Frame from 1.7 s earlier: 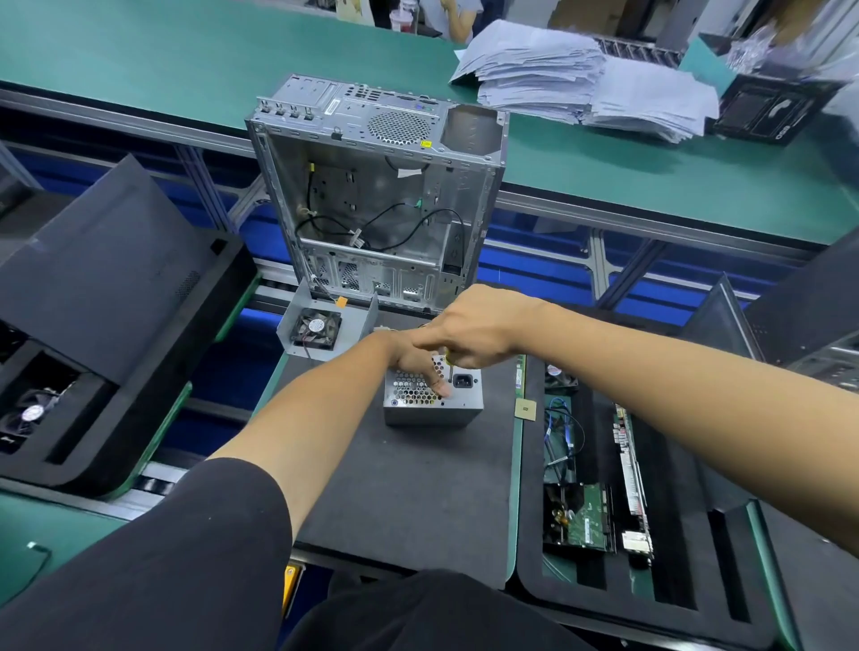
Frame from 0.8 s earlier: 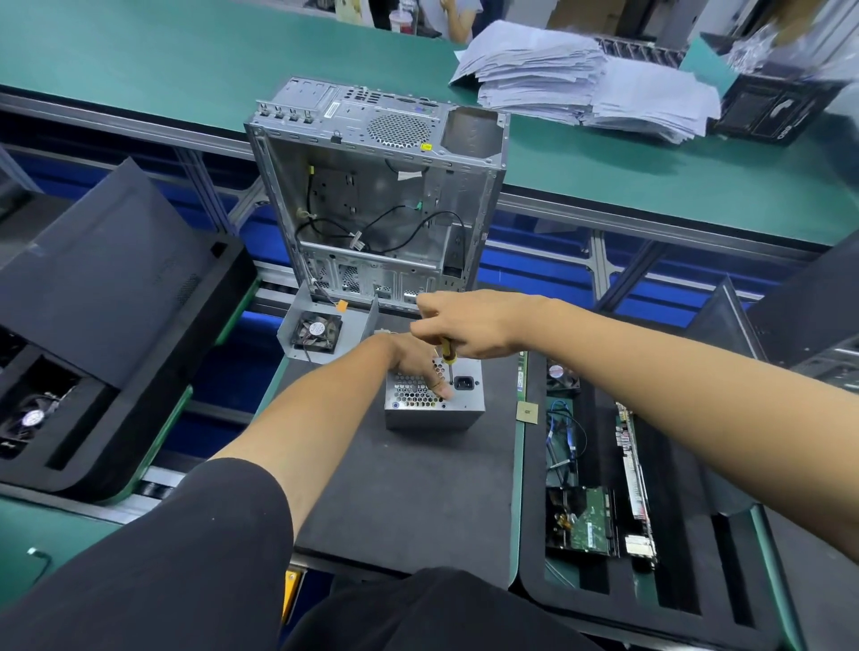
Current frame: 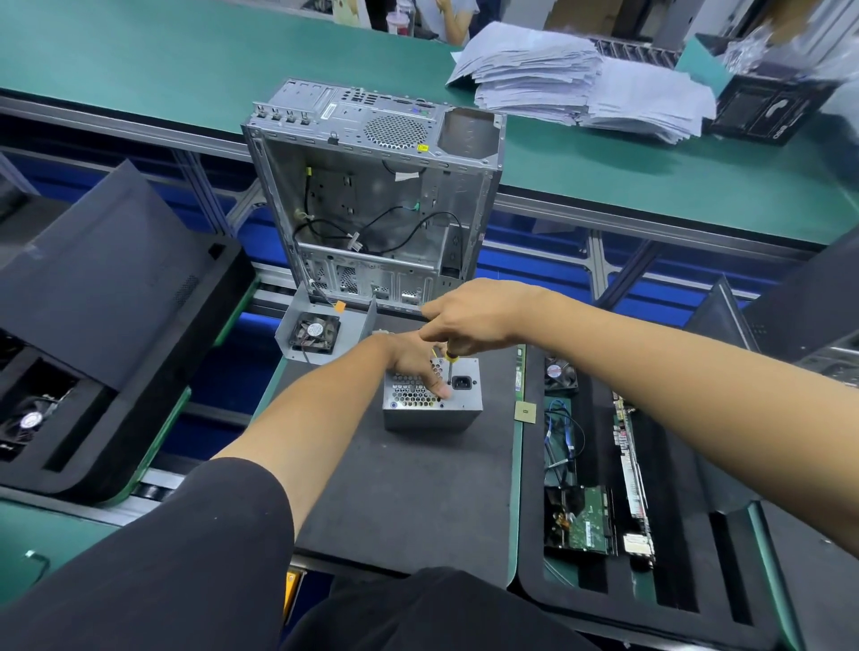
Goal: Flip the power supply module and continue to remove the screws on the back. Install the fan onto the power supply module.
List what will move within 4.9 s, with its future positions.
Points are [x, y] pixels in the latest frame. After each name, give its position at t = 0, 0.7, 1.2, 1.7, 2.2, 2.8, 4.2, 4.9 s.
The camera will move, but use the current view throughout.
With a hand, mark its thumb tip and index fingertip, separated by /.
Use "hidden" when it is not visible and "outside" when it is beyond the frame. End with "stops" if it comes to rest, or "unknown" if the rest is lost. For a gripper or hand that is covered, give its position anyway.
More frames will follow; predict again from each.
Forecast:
metal power supply module: [434, 397] [432, 396] [433, 396] [434, 398] [433, 400] [437, 403] [427, 422] [427, 422]
yellow and black screwdriver: [451, 357] [455, 354] [451, 352] [448, 359] [450, 349] [472, 352] [377, 409] [377, 409]
left hand: [449, 396]/[446, 361] [449, 397]/[444, 363] [450, 395]/[444, 358] [451, 398]/[449, 374] [451, 405]/[453, 363] [437, 449]/[441, 420] [341, 364]/[347, 361] [327, 349]/[335, 327]
right hand: [450, 340]/[451, 336] [454, 339]/[451, 332] [449, 336]/[453, 332] [444, 334]/[453, 331] [446, 349]/[450, 336] [471, 349]/[471, 347] [390, 404]/[388, 397] [391, 405]/[385, 398]

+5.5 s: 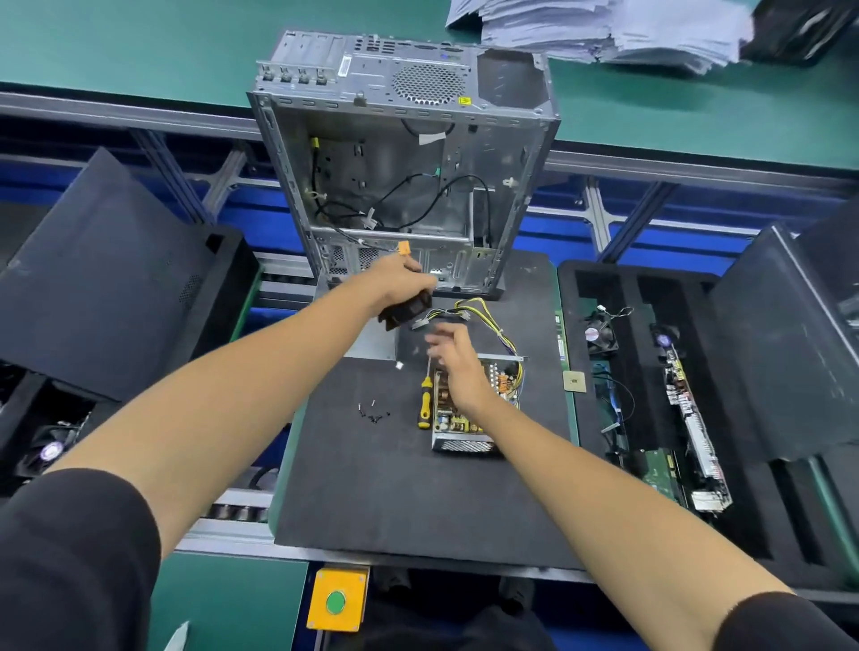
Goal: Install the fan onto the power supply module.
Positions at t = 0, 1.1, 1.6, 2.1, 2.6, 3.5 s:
small black cooling fan: [405, 310] [452, 394] [462, 418] [462, 423] [465, 424] hidden
left hand: [432, 286]/[425, 282] [462, 360]/[443, 372] [476, 425]/[471, 408] [472, 426]/[475, 417] [474, 428]/[481, 420] [522, 411]/[518, 403]
right hand: [432, 348]/[430, 331] [509, 382]/[500, 387] [511, 400]/[508, 405] [517, 409]/[518, 411] [532, 410]/[517, 408] [530, 403]/[528, 386]

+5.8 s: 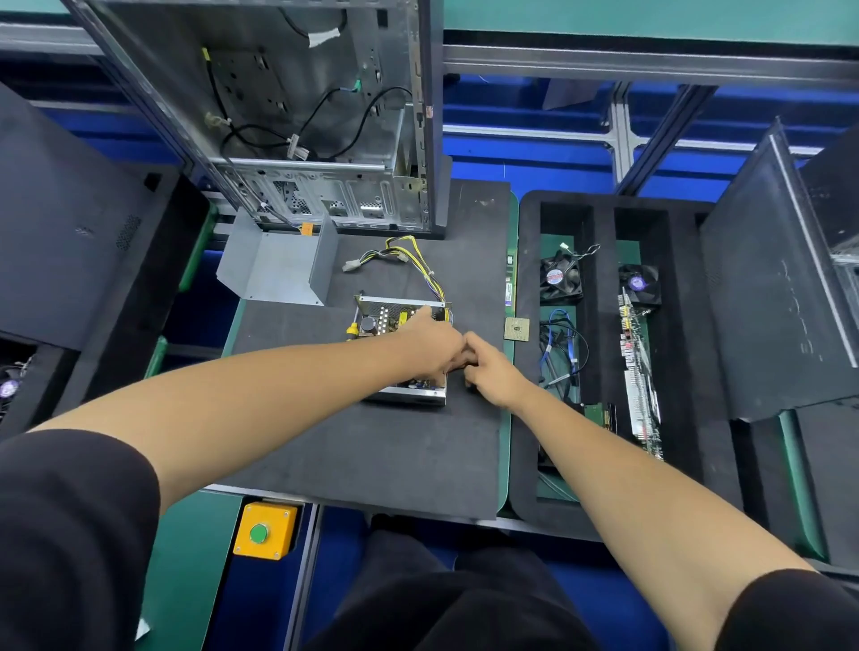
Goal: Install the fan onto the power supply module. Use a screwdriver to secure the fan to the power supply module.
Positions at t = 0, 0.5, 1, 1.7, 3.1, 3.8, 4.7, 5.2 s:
yellow and black screwdriver: [353, 328] [353, 328] [353, 328] [353, 328] [353, 328] [334, 319] [393, 273] [407, 234]
left hand: [443, 379]/[439, 362] [457, 354]/[453, 354] [463, 343]/[465, 339] [396, 376]/[390, 375] [314, 344]/[309, 338] [345, 322]/[345, 336] [365, 369]/[362, 369] [357, 299]/[372, 319]
right hand: [478, 379]/[457, 363] [479, 378]/[463, 363] [479, 376]/[466, 357] [440, 378]/[446, 376] [380, 324]/[381, 323] [341, 346]/[341, 319] [402, 261]/[402, 273] [424, 212]/[419, 223]

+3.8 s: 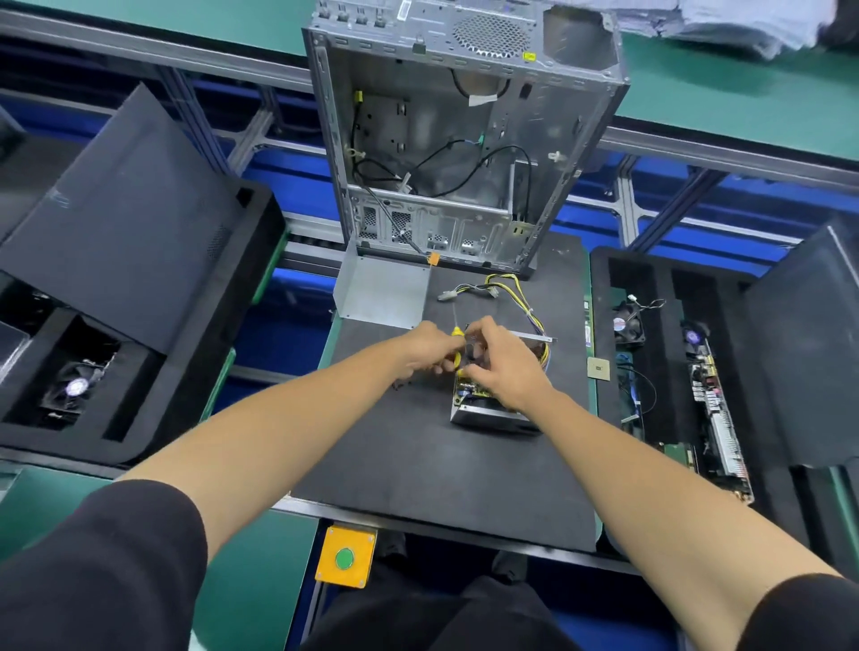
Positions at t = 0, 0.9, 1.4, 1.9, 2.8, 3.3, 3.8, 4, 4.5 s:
metal power supply module: [499, 387] [507, 377] [511, 363] [505, 353] [503, 358] stops
yellow and black screwdriver: [458, 342] [527, 305] [545, 272] [547, 270] [520, 292] [504, 302] stops
small black cooling fan: hidden hidden [498, 361] [491, 339] [497, 349] stops
left hand: [458, 346]/[456, 360] [491, 392]/[485, 392] [491, 325]/[491, 345] [486, 305]/[489, 333] [494, 315]/[474, 339] [494, 315]/[474, 337] [495, 310]/[488, 327] [497, 312]/[490, 323] [495, 310]/[487, 320]
right hand: [467, 369]/[468, 343] [544, 295]/[540, 306] [568, 255]/[564, 264] [567, 257]/[562, 264] [539, 275]/[534, 287] [516, 287]/[519, 297] [510, 288]/[517, 297] stops

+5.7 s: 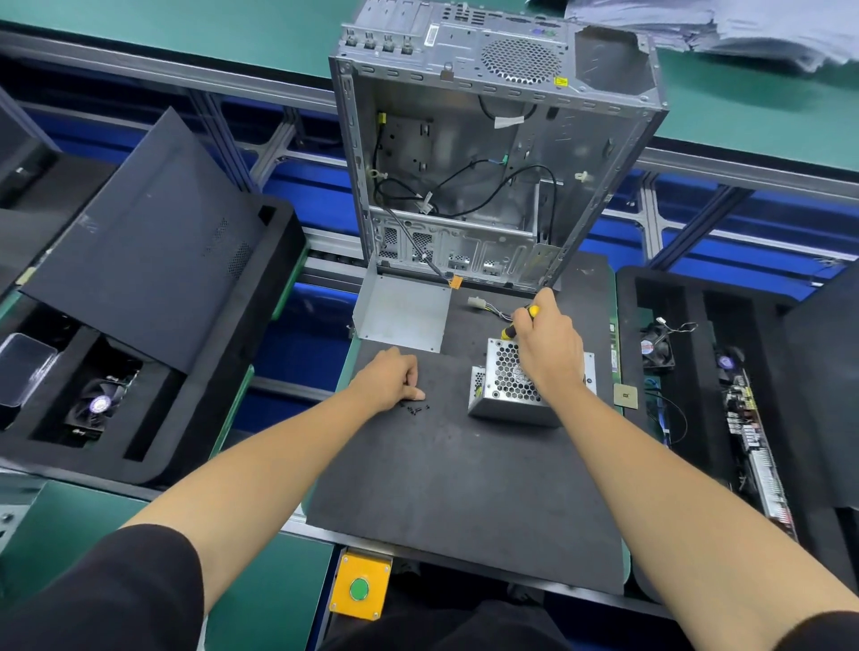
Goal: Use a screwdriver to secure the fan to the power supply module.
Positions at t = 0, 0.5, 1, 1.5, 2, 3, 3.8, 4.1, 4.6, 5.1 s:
left hand: [422, 394]/[409, 383] [449, 366]/[443, 369] [463, 366]/[464, 362] [465, 369]/[466, 368] [467, 370]/[468, 370] [465, 375]/[463, 363] [464, 370]/[467, 353] [462, 373]/[467, 351] [467, 376]/[472, 347] [454, 331]/[458, 340]

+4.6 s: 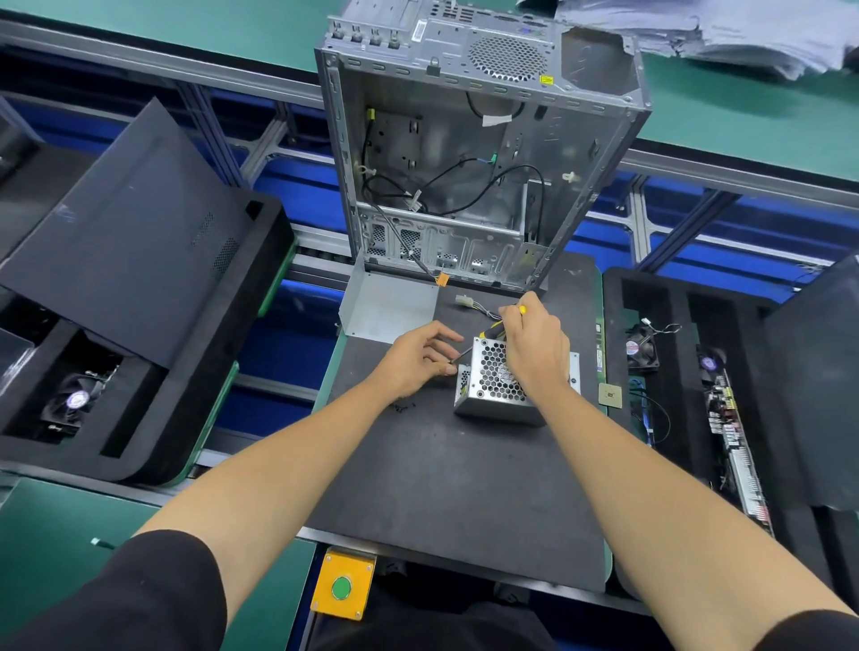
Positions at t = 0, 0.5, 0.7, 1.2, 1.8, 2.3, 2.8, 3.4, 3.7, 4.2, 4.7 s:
yellow and black screwdriver: [494, 329] [496, 329] [498, 327] [499, 327] [584, 274] [594, 307] stops
left hand: [452, 374]/[458, 344] [440, 328]/[444, 337] [466, 341]/[446, 355] [484, 347]/[480, 360] [481, 346]/[470, 367] [486, 342]/[495, 343] [504, 330]/[498, 345] [502, 330]/[494, 347] [522, 336]/[496, 348] [528, 346]/[526, 345] [532, 357]/[527, 352]
right hand: [515, 310]/[514, 325] [516, 311]/[517, 327] [520, 310]/[518, 325] [519, 307]/[521, 324] [620, 252]/[611, 271] [616, 276]/[627, 292] [618, 276]/[625, 293] [604, 276]/[614, 289] stops

